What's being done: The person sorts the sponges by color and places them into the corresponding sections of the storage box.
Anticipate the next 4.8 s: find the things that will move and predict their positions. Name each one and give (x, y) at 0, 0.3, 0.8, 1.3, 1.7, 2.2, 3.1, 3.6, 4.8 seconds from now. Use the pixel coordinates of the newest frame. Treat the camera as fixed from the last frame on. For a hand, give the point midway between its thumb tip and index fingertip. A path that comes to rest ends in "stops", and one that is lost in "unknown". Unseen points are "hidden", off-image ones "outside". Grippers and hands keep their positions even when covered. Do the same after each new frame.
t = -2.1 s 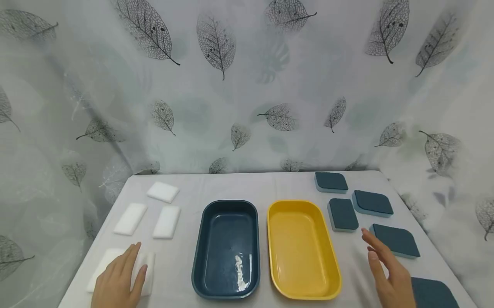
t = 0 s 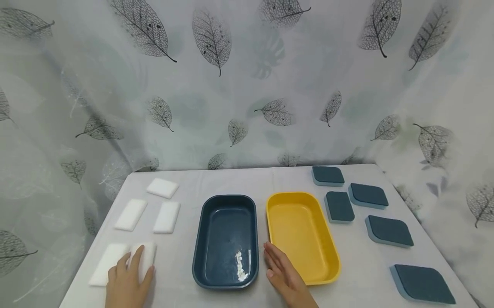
white sponge: (142, 261) (146, 257) (153, 244) (179, 234) (213, 241) (228, 251) (232, 264) stops
left hand: (147, 260) (151, 254) (159, 243) (182, 238) (213, 245) (231, 254) (229, 271) (231, 264) (189, 220)
right hand: (267, 253) (267, 254) (257, 252) stops

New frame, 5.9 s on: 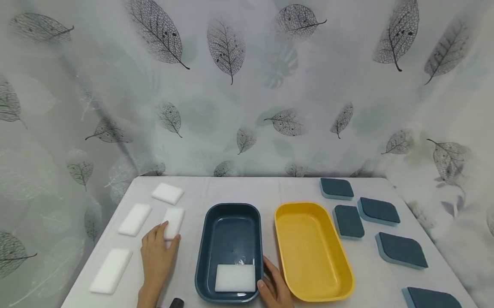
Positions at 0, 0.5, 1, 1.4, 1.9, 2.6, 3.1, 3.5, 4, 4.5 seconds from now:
white sponge: (172, 223) (173, 221) (182, 223) (180, 220) (183, 219) (203, 221) (228, 233) (235, 241) (238, 247) (237, 254)
left hand: (173, 230) (174, 229) (180, 229) (177, 228) (180, 226) (198, 228) (221, 238) (231, 243) (234, 248) (233, 253)

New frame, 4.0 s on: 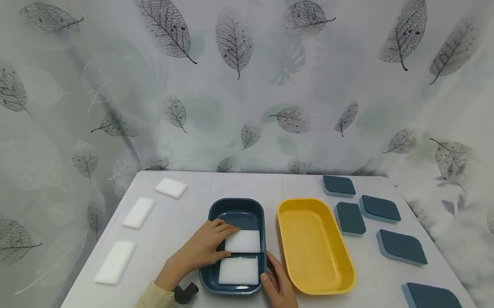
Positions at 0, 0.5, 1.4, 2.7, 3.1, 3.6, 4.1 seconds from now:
white sponge: (242, 241) (241, 248) stops
left hand: (238, 242) (237, 247) (238, 254) (219, 235) (197, 229) (153, 229) (119, 241)

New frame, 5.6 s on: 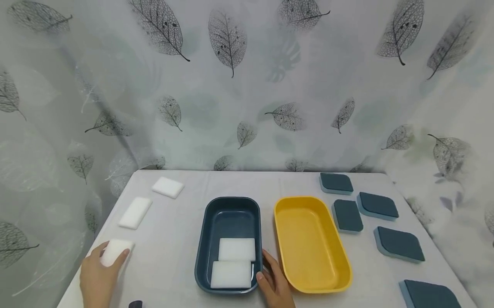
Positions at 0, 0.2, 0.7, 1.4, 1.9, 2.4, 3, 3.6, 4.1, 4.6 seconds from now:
white sponge: (113, 258) (116, 255) (127, 251) (138, 248) (148, 240) (184, 223) (224, 216) (239, 214) (239, 217) (239, 225)
left hand: (117, 249) (118, 245) (123, 238) (134, 239) (143, 230) (180, 214) (222, 211) (239, 207) (240, 210) (240, 217)

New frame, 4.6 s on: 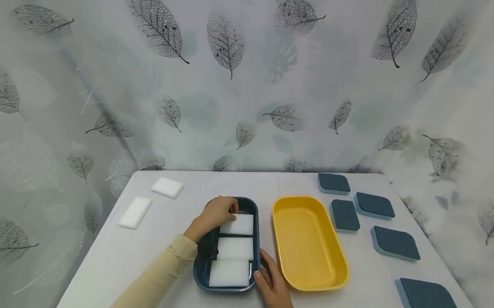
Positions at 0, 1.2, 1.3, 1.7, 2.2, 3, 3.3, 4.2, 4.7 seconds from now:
white sponge: (135, 212) (135, 212) (135, 212) (135, 212) (135, 212) (134, 212) (135, 212) (157, 200) (182, 200)
left hand: (239, 217) (192, 189) (182, 188) (158, 190) (140, 200) (131, 215) (134, 216) (159, 203) (183, 208)

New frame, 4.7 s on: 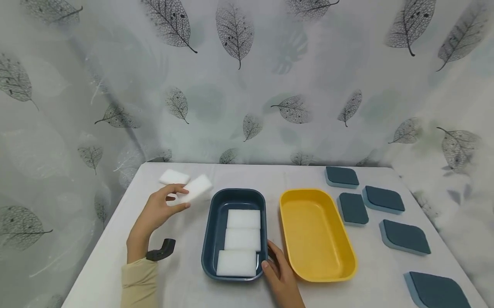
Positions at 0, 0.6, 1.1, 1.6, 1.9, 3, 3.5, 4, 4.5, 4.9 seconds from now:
white sponge: (191, 192) (226, 199) (242, 209) (245, 219) (244, 220) stops
left hand: (190, 200) (218, 206) (235, 215) (239, 225) (238, 227) (218, 189) (177, 174) (166, 177) stops

